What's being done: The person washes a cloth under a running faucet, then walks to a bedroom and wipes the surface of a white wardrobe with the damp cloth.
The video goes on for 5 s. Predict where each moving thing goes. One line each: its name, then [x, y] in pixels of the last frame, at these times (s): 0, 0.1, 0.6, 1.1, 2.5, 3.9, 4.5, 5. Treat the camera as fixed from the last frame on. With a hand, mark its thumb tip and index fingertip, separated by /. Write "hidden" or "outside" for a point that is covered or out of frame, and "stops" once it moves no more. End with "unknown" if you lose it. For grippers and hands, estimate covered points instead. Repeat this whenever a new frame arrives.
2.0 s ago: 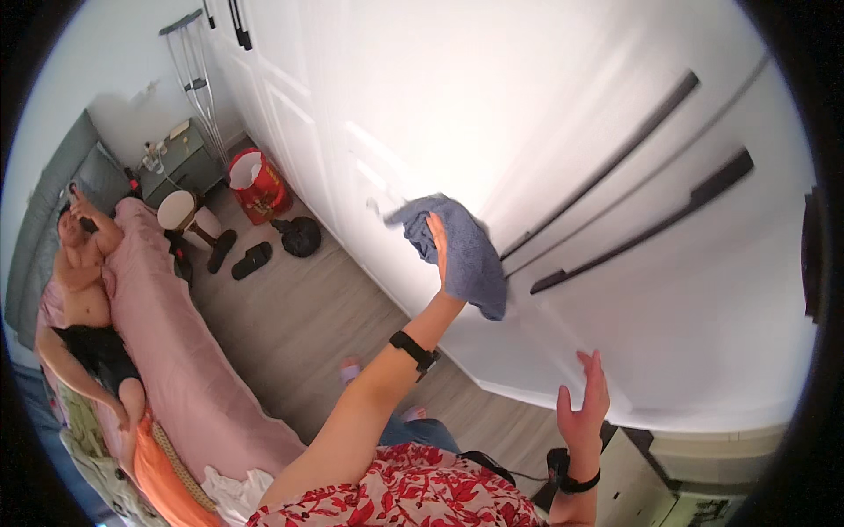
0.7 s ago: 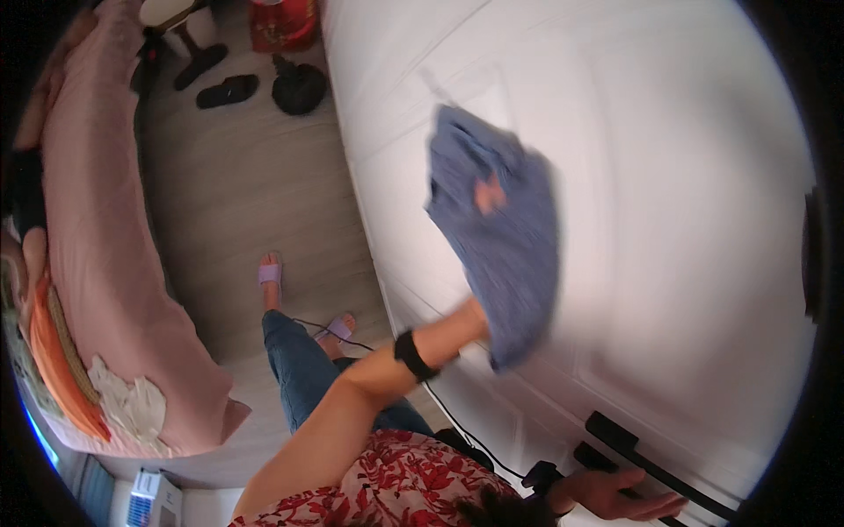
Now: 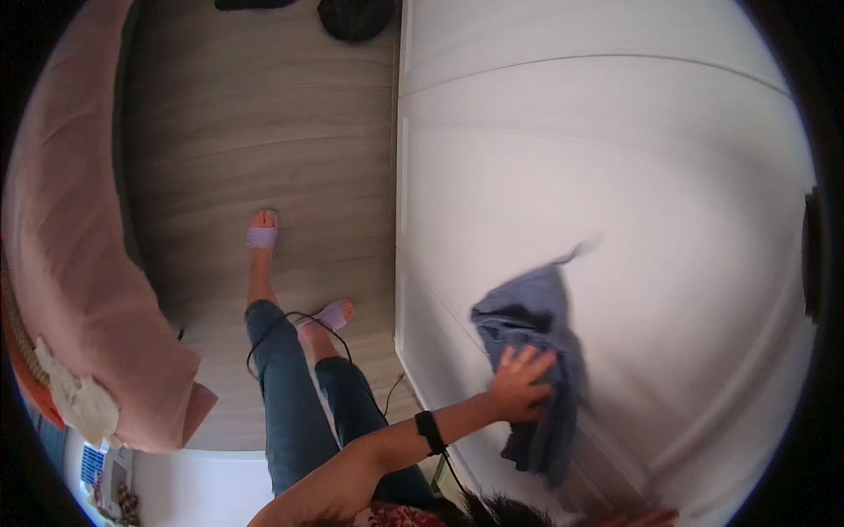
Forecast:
blue-gray cloth: [534, 349] [489, 314] [398, 167] [391, 239] [477, 68] [405, 113] [390, 233] [563, 247]
left hand: [530, 410]/[542, 383] [490, 327]/[486, 305] [407, 140]/[395, 131] [256, 218]/[256, 215] [510, 80]/[515, 63] [411, 117]/[407, 104] [404, 229]/[397, 223] [583, 316]/[588, 243]
right hand: [625, 520]/[663, 506] [629, 514]/[671, 505] [615, 449]/[656, 451] [602, 416]/[643, 413] unknown

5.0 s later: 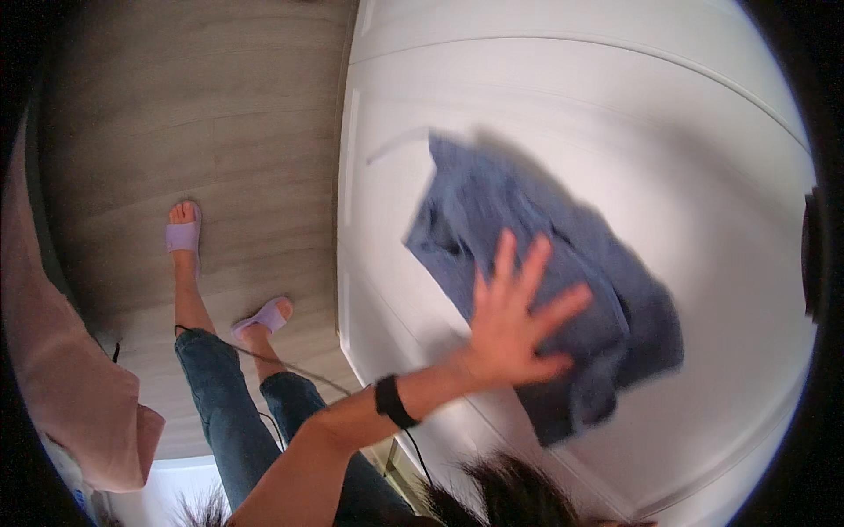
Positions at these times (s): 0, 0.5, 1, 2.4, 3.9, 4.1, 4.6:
blue-gray cloth: [547, 283] [419, 243] [426, 263] [613, 116] [588, 136] stops
left hand: [561, 356]/[579, 285] [440, 257]/[431, 234] [439, 273]/[417, 246] [638, 206]/[611, 114] [649, 227]/[591, 171] [651, 223]/[592, 171] [645, 227]/[586, 173]
right hand: [616, 523]/[662, 519] [620, 513]/[666, 507] [595, 511]/[642, 510] [601, 526]/outside [601, 515]/[640, 517] unknown

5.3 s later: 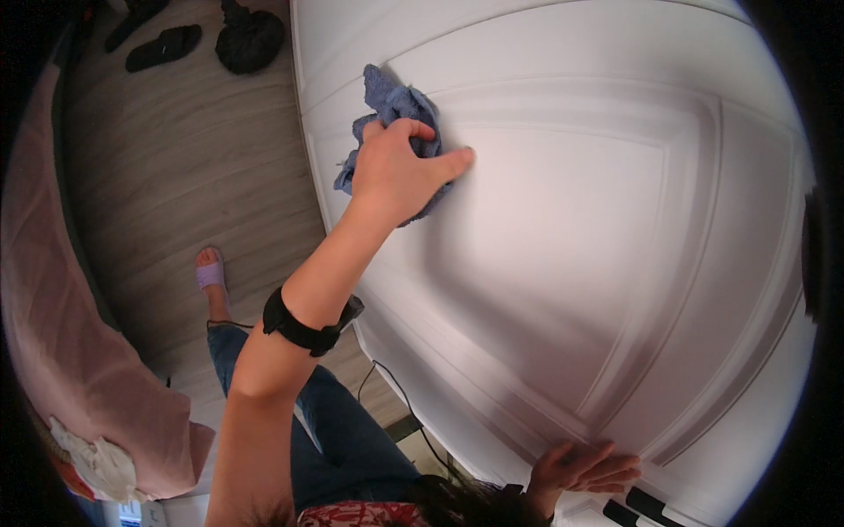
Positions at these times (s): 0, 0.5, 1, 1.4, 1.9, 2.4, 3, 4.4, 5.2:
blue-gray cloth: [398, 121] [453, 164] [425, 92] [409, 115] [419, 117] [409, 113] [450, 133] [536, 150] [633, 149]
left hand: [461, 156]/[422, 139] [474, 215]/[474, 174] [429, 122]/[424, 81] [425, 118]/[396, 89] [476, 142]/[404, 97] [468, 132]/[393, 93] [479, 201]/[480, 141] [568, 238]/[603, 182] [646, 166]/[627, 89]
right hand: [572, 445]/[617, 442] [586, 443]/[626, 440] [584, 434]/[625, 431] [587, 437]/[629, 432] [596, 438]/[639, 433] [593, 434]/[639, 431] [588, 439]/[631, 436] [529, 447]/[556, 440] [517, 441]/[539, 425]

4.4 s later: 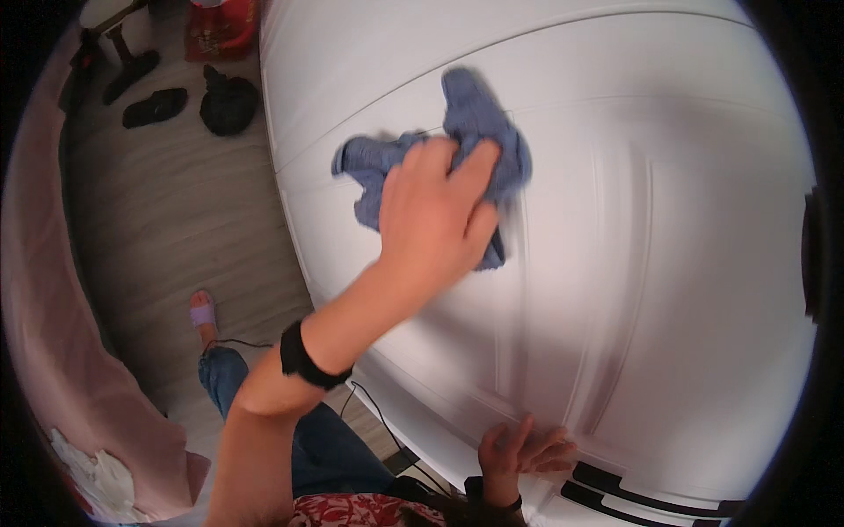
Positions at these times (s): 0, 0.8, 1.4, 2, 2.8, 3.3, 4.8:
blue-gray cloth: [442, 152] [497, 131] [573, 100] hidden hidden hidden [234, 319]
left hand: [480, 211]/[495, 163] [504, 138]/[489, 93] [573, 111]/[563, 42] unknown
right hand: [510, 431]/[532, 416] [494, 423]/[511, 403] [483, 419]/[511, 411] [487, 407]/[503, 397] [459, 424]/[464, 421] [485, 455]/[498, 453] [450, 331]/[445, 313]

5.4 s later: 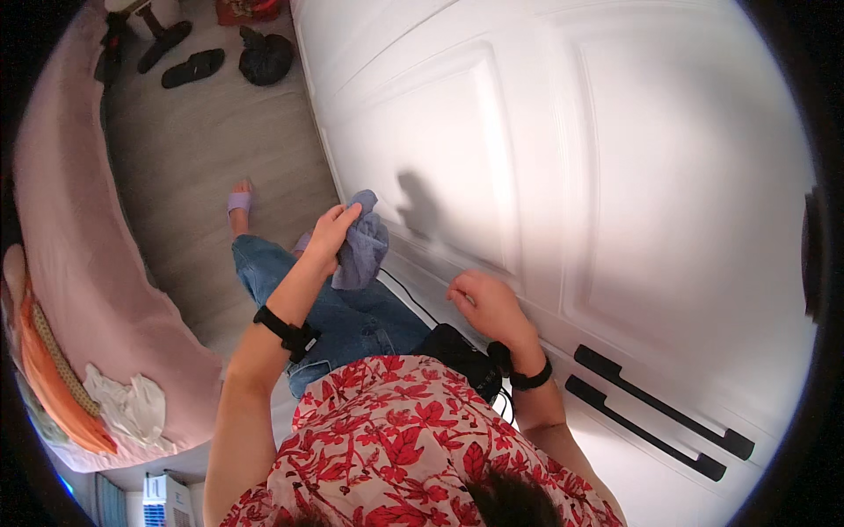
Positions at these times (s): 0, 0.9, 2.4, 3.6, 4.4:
blue-gray cloth: [359, 244] [313, 240] [394, 164] [389, 148] [393, 153]
left hand: [358, 207]/[362, 209] [299, 213]/[316, 212] [410, 125]/[382, 142] [418, 173]/[419, 136] [416, 170]/[417, 130]
right hand: [457, 295]/[456, 293] [455, 264]/[450, 257] [451, 241]/[452, 213] [452, 245]/[452, 223] [451, 247]/[453, 231]

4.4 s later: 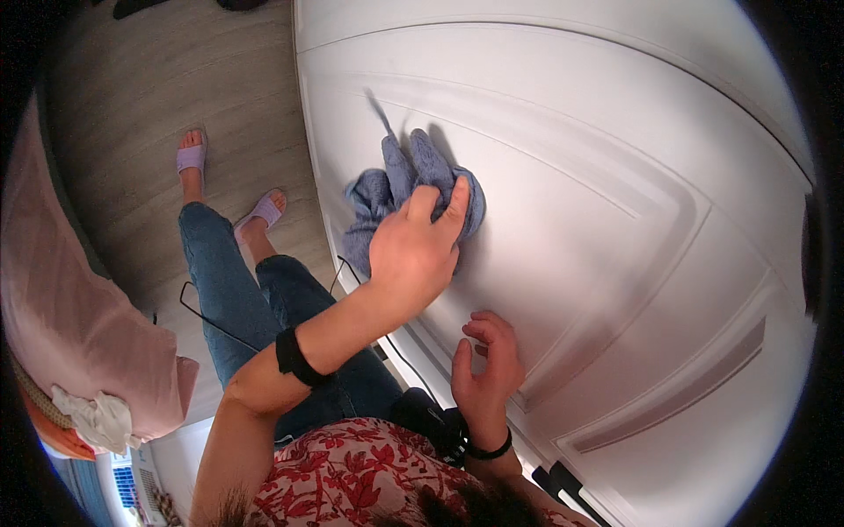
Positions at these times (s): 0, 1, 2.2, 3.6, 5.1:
blue-gray cloth: [411, 191] outside hidden hidden hidden
left hand: [439, 223]/[457, 166] [538, 10]/outside unknown
right hand: [465, 340]/[473, 324] [466, 333]/[474, 320] [470, 276]/[458, 249] [717, 357]/[733, 325] [584, 428]/[590, 402]

